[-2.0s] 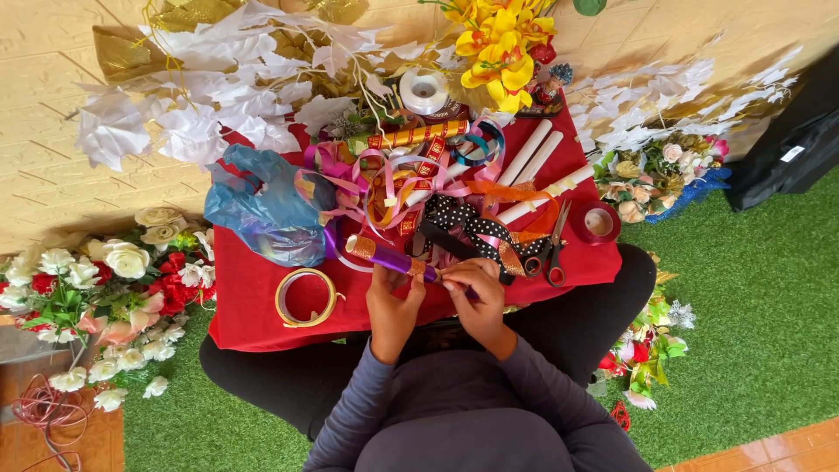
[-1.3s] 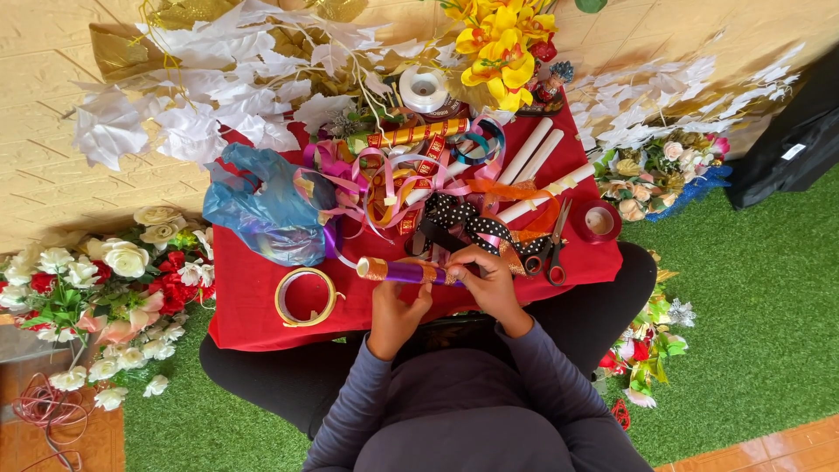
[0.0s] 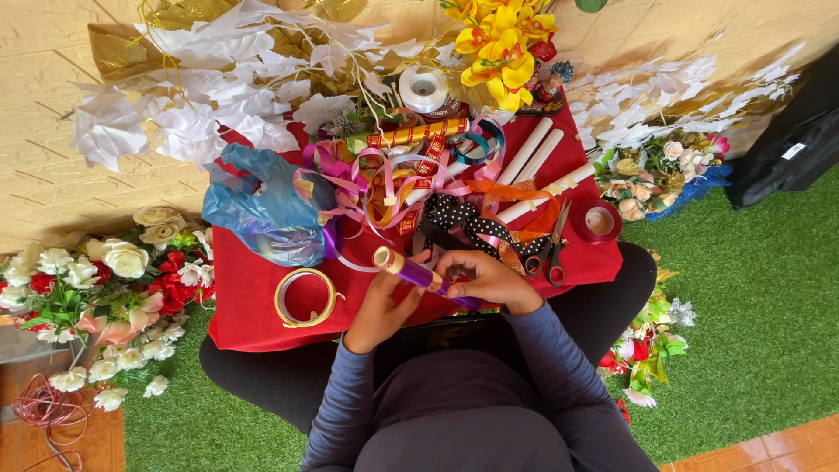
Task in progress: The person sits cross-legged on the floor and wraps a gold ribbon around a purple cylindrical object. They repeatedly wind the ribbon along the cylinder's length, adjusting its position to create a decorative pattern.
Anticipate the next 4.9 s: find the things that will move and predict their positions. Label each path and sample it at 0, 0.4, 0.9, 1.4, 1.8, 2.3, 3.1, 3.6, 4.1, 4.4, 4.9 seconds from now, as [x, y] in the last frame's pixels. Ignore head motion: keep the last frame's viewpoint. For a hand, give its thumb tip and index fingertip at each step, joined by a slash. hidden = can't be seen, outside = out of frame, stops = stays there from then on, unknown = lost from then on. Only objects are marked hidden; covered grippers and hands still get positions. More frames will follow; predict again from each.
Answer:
purple tube with gold bands: [430, 279] [419, 274] [422, 263] [424, 263] [432, 265] [457, 256] [444, 253] [438, 250] stops
left hand: [423, 289]/[430, 266] [427, 296]/[427, 259] [430, 284]/[432, 254] [432, 282]/[438, 255] [442, 285]/[448, 255] [461, 277]/[463, 250] [449, 275]/[452, 258] [447, 275]/[447, 263] [451, 273]/[452, 260] stops
right hand: [444, 299]/[438, 282] [424, 294]/[429, 271] [434, 279]/[438, 264] [439, 275]/[440, 266] [440, 276]/[437, 253] [459, 269]/[460, 252] [587, 205]/[587, 194] [553, 203]/[558, 196] [564, 193]/[570, 192] stops

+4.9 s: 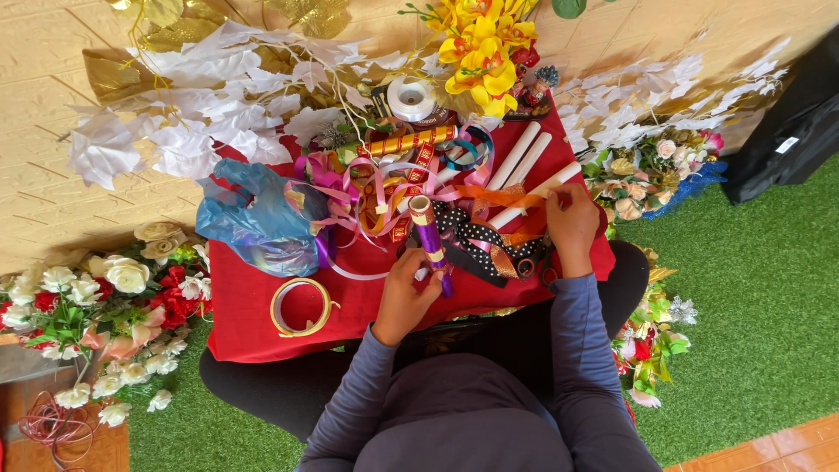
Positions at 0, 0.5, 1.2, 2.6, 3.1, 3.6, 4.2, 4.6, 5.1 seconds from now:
small piece of tape: hidden [495, 255] [458, 276] [449, 284] [451, 274] [443, 279] [455, 272] [448, 276] [442, 274]
right hand: [552, 194]/[554, 194] [497, 256]/[500, 252] [464, 276]/[467, 272] [452, 282]/[456, 280] [458, 273]/[460, 269] [448, 278]/[452, 274] [461, 270]/[464, 267] [453, 276]/[456, 272] [439, 274]/[445, 269]

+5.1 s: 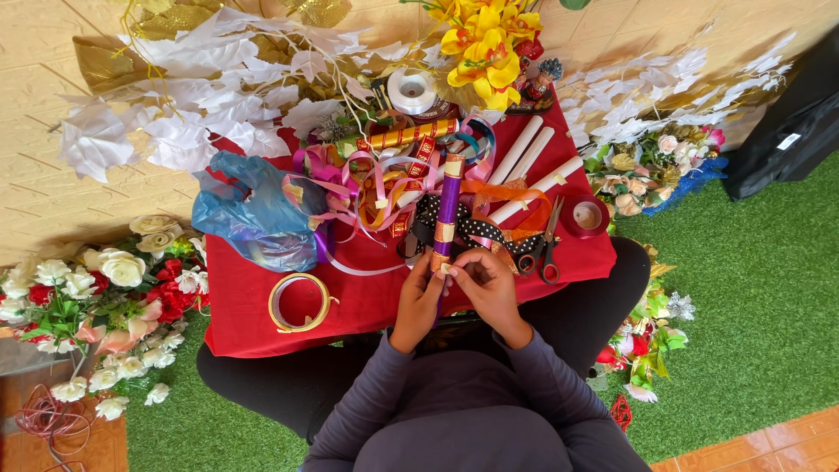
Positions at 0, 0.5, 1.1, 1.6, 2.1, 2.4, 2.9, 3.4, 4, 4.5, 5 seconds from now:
purple tube with gold bands: [443, 236] [448, 236] [448, 240] [453, 251] [450, 249] [431, 246] [402, 245] [416, 240] [405, 264] [388, 240] [383, 239]
left hand: [440, 270]/[441, 246] [444, 272]/[443, 247] [444, 273]/[444, 251] [439, 271]/[457, 256] [437, 273]/[455, 258] [427, 268]/[439, 250] [420, 265]/[398, 247] [426, 284]/[407, 251] [423, 279]/[409, 274] [401, 270]/[386, 268] [404, 264]/[388, 266]
right hand: [443, 269]/[450, 265] [446, 268]/[451, 265] [446, 271]/[455, 260] [460, 271]/[449, 269] [454, 272]/[448, 266] [463, 263]/[446, 256] [416, 300]/[426, 265] [420, 289]/[420, 273] [425, 284]/[418, 257] [423, 282]/[418, 255] [421, 280]/[415, 262]

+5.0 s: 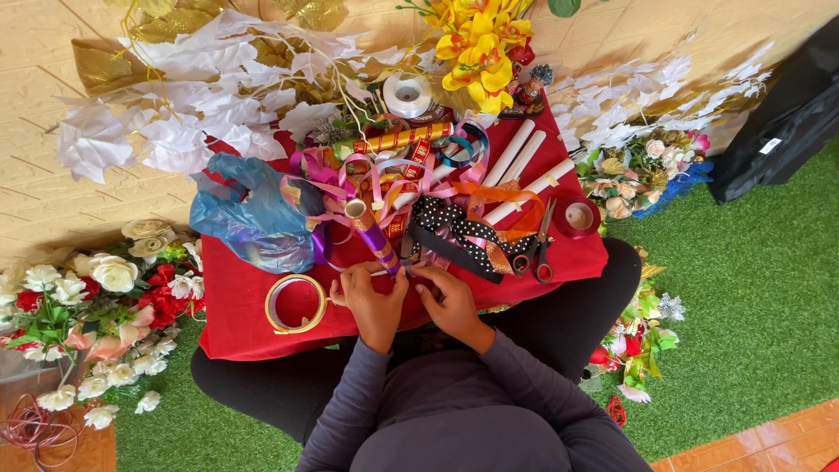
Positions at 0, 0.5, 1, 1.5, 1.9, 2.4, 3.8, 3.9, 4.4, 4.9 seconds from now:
purple tube with gold bands: [379, 245] [377, 251] [345, 271] [328, 291] [336, 258] [331, 263] stops
long orange glitter ribbon: [496, 194] [496, 194] [496, 194] [496, 194] [496, 194] [496, 194] [462, 182] [456, 186] [444, 192] [454, 194]
left hand: [400, 270]/[384, 272] [391, 273]/[377, 274] [377, 279]/[356, 274] [362, 286]/[342, 286] [366, 279]/[347, 283] [363, 279]/[343, 282] [366, 283]/[348, 287] [366, 283]/[347, 287] [367, 282]/[349, 286] [364, 280]/[345, 281]
right hand: [417, 285]/[411, 267] [423, 285]/[417, 267] [473, 261]/[468, 246] [456, 255]/[447, 243] [426, 246]/[414, 238] [358, 212]/[357, 211] [472, 144]/[481, 180] [465, 152]/[474, 181] [459, 180]/[464, 154] [346, 170]/[333, 161]

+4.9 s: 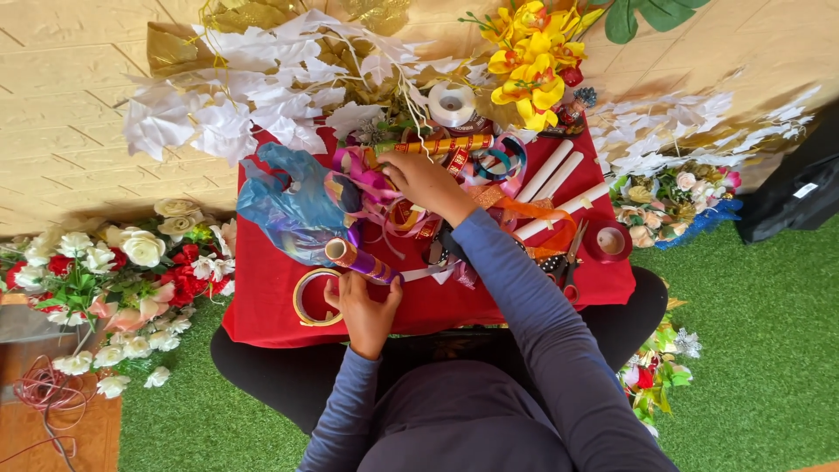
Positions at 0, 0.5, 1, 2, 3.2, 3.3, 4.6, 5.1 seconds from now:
purple tube with gold bands: [364, 264] [366, 264] [366, 264] [364, 256] [368, 246] [368, 249] [357, 273] [374, 263]
short gold glitter ribbon strip: hidden hidden [407, 134] [480, 153] [525, 247] [515, 244] [460, 318] [444, 331]
left hand: [394, 281]/[375, 280] [395, 280]/[375, 279] [397, 280]/[377, 281] [395, 279]/[375, 280] [398, 276]/[378, 272] [399, 277]/[379, 273] [422, 301]/[402, 291] [435, 320]/[406, 309]
right hand: [390, 171]/[378, 161] [401, 175]/[401, 172] [432, 145]/[431, 142] [484, 157]/[495, 164] [541, 250]/[547, 241] [530, 253]/[534, 239] [445, 321]/[439, 300] [447, 328]/[440, 304]

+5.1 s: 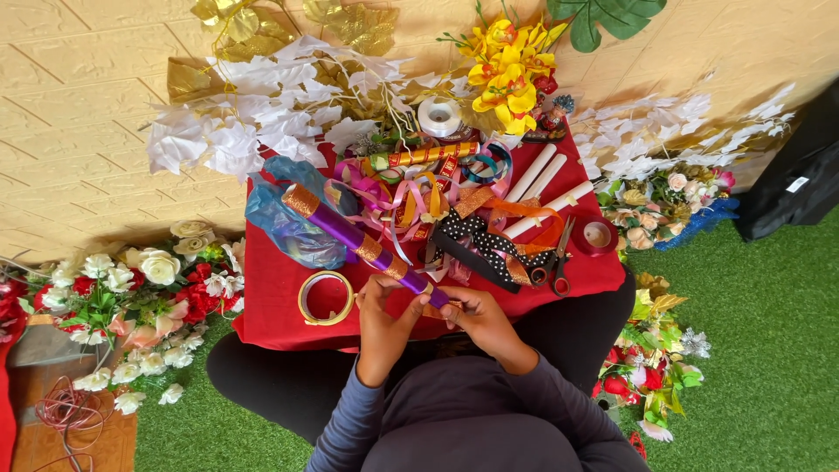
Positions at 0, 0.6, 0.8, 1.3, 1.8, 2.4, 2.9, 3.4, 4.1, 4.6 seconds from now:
purple tube with gold bands: [371, 249] [369, 254] [364, 246] [386, 254] [377, 256] [370, 271] [365, 264] [367, 263] [361, 275] [364, 279]
short gold glitter ribbon strip: [438, 311] [444, 312] [463, 307] [436, 307] [438, 292] [441, 287] [437, 286] [436, 288] [440, 278] [441, 280]
left hand: [428, 299]/[401, 290] [421, 288]/[406, 284] [412, 283]/[397, 283] [427, 296]/[412, 293] [426, 294]/[412, 289] [434, 290]/[417, 278] [427, 284]/[418, 283] [419, 286]/[407, 268] [425, 286]/[409, 270] [424, 289]/[409, 276]
right hand: [441, 307]/[433, 287] [443, 313]/[435, 293] [447, 324]/[445, 288] [451, 313]/[439, 277] [440, 293]/[457, 242] [431, 302]/[436, 278] [432, 298]/[438, 276] [434, 294]/[436, 274] [439, 291]/[439, 277] [440, 288]/[439, 279]

